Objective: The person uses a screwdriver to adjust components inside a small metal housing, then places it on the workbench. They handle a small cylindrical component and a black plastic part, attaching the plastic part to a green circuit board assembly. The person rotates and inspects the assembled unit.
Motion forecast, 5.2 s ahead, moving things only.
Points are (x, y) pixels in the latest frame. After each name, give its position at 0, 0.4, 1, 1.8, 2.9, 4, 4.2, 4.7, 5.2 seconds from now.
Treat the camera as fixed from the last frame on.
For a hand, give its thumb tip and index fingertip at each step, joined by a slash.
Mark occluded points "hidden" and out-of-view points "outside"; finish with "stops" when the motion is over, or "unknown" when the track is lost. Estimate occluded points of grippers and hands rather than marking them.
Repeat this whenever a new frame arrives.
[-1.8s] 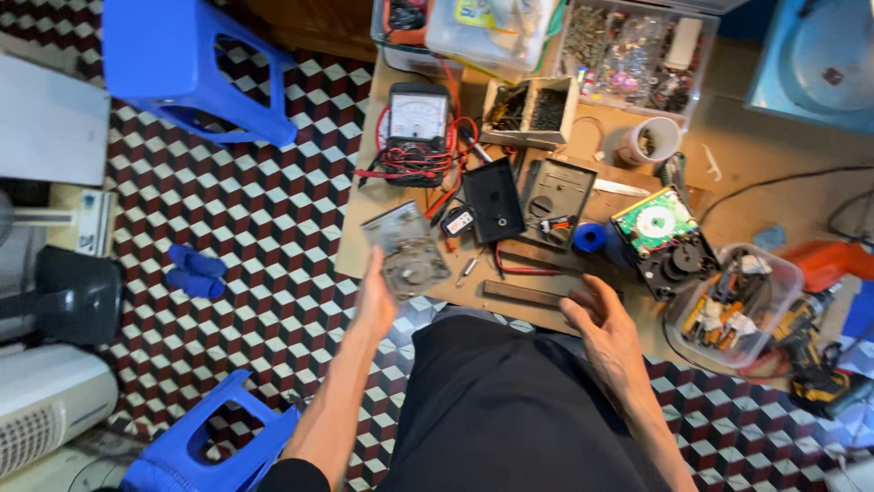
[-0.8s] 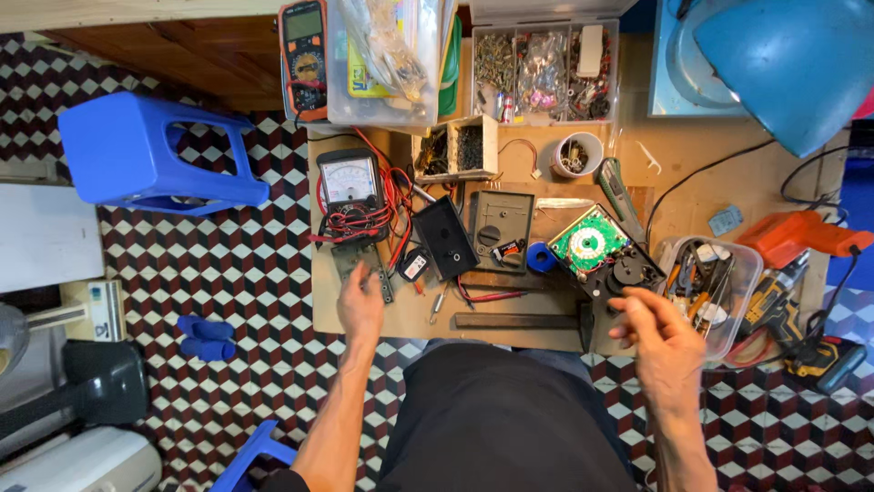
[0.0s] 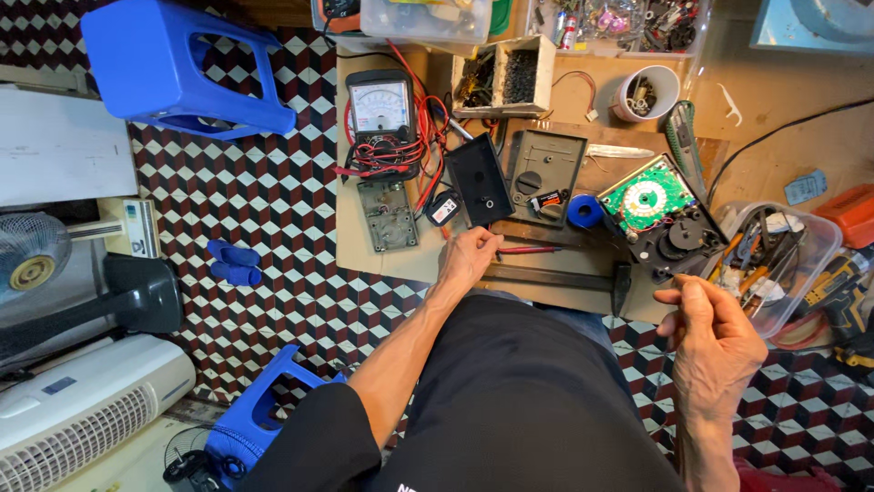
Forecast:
left hand: (501, 236)/(495, 238) (491, 253)/(491, 248) (550, 240)/(554, 216) (563, 234)/(562, 219) (564, 228)/(559, 219) (768, 87)/(791, 76) (784, 96)/(804, 84) (793, 106)/(803, 88) (798, 118)/(806, 82)
right hand: (695, 285)/(679, 277) (630, 296)/(619, 287) (636, 313)/(624, 304) (655, 322)/(642, 313) (651, 311)/(639, 302) (810, 91)/(779, 86) (825, 98)/(788, 94) (828, 104)/(787, 103) (839, 108)/(802, 108)

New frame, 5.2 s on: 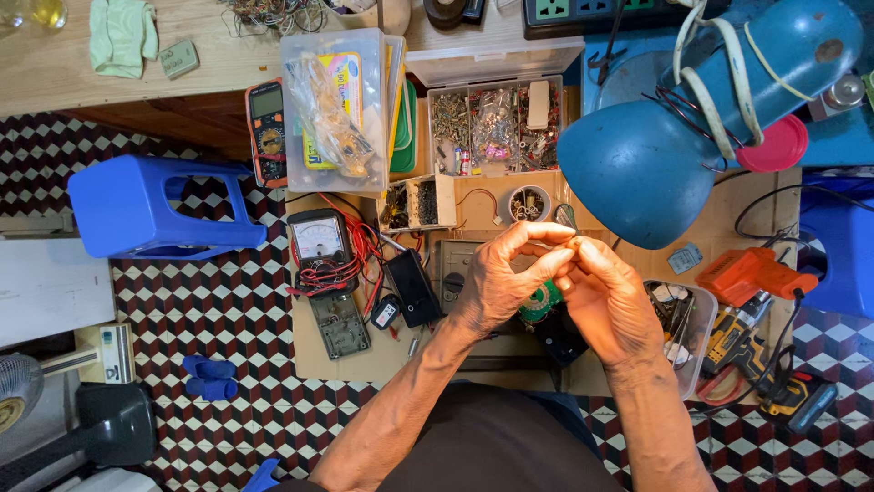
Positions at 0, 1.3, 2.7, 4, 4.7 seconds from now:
left hand: (564, 258)/(565, 233) (568, 269)/(568, 250) (373, 360)/(388, 355) (321, 389)/(336, 386) (327, 394)/(337, 390)
right hand: (592, 247)/(572, 247) (592, 263)/(572, 259) (465, 406)/(471, 397) (418, 339)/(427, 333) (405, 319)/(421, 311)

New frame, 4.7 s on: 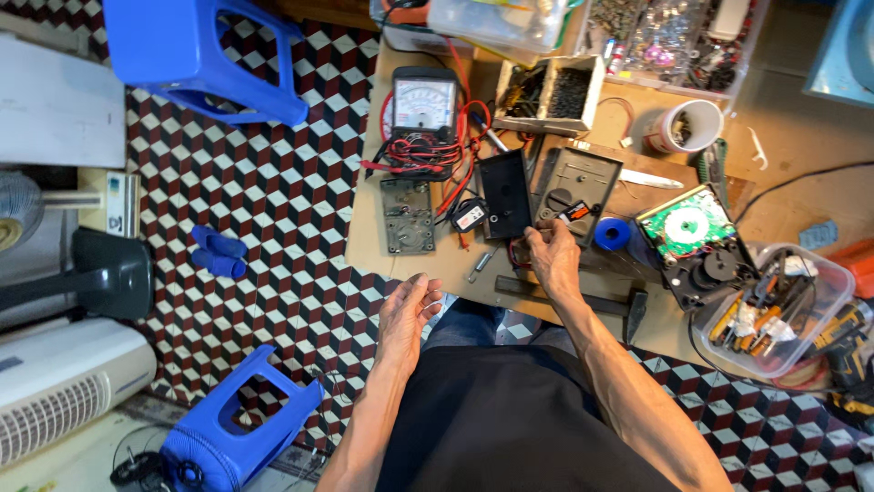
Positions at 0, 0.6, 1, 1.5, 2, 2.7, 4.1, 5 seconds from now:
left hand: (420, 280)/(425, 280) (453, 263)/(463, 268) (450, 272)/(457, 274) (464, 269)/(471, 269) (479, 256)/(487, 262) (484, 261)/(494, 268) (495, 267)/(504, 266) (516, 269)/(526, 271)
right hand: (525, 220)/(539, 217) (564, 267)/(570, 258) (560, 261)/(574, 244) (568, 271)/(597, 243) (557, 275)/(569, 254) (495, 278)/(500, 266) (518, 264)/(514, 262) (542, 273)/(537, 267)

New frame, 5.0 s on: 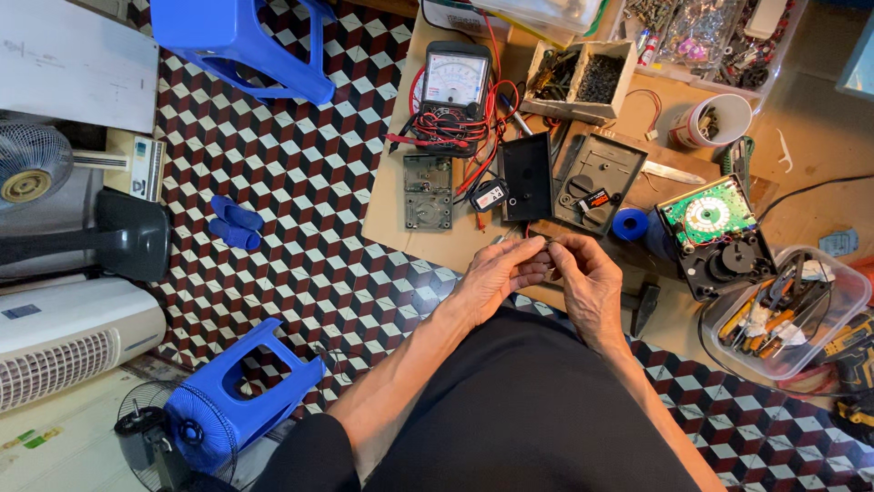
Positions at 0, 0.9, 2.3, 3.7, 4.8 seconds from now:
left hand: (531, 243)/(540, 247) (569, 242)/(576, 235) (568, 238)/(574, 239) (582, 254)/(587, 270) (721, 269)/(729, 249)
right hand: (556, 248)/(552, 243) (641, 300)/(634, 284) (625, 321)/(618, 313) (597, 276)/(602, 268) (817, 299)/(809, 298)

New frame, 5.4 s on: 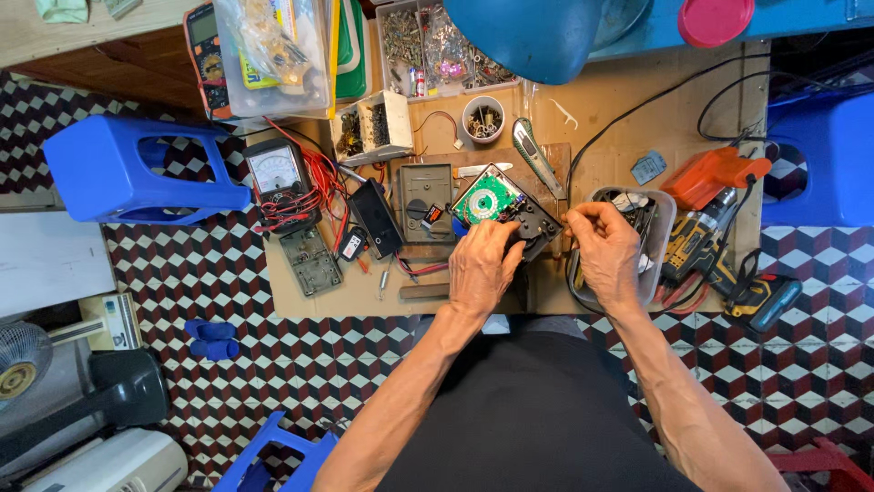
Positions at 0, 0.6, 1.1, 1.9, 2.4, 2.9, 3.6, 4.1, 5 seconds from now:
round black plastic selector disc: (529, 224) (531, 223) (530, 218) (533, 224) (529, 230) (532, 230) (529, 221) (536, 216) (494, 238)
left hand: (521, 245)/(514, 224) (532, 225)/(529, 219) (534, 236)/(530, 220) (507, 222)/(522, 215) (505, 228)/(516, 217) (512, 237)/(518, 220) (508, 226)/(515, 210) (513, 222)/(519, 204) (464, 239)/(482, 214)
right hand: (572, 214)/(571, 212) (571, 209)/(568, 207) (554, 215)/(548, 208) (544, 217)/(542, 211) (539, 223)/(535, 216) (539, 230)/(537, 220) (538, 230)/(534, 206) (546, 220)/(540, 203) (482, 246)/(487, 233)

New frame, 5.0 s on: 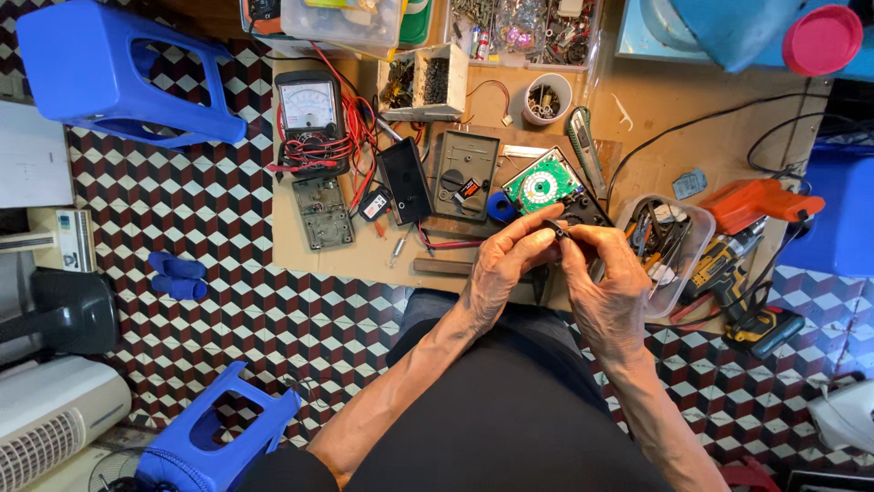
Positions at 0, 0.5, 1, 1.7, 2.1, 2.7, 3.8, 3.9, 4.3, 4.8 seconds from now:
round black plastic selector disc: (554, 234) (416, 252) (381, 242) (428, 245) (423, 233) (386, 201) (403, 249) (404, 248) stops
metal tweezers: hidden hidden hidden hidden (651, 268) (557, 321) (491, 258) (493, 257) stops
left hand: (545, 231)/(562, 207) (410, 257)/(422, 235) (369, 242)/(383, 228) (424, 248)/(435, 238) (418, 233)/(428, 222) (372, 200)/(382, 191) (395, 244)/(405, 240) (395, 243)/(404, 238) stops
right hand: (565, 242)/(574, 229) (445, 283)/(449, 268) (493, 263)/(485, 270) (647, 260)/(662, 261) (650, 258)/(670, 261) (548, 326)/(551, 310) (486, 245)/(490, 236) (488, 244)/(492, 235) stops

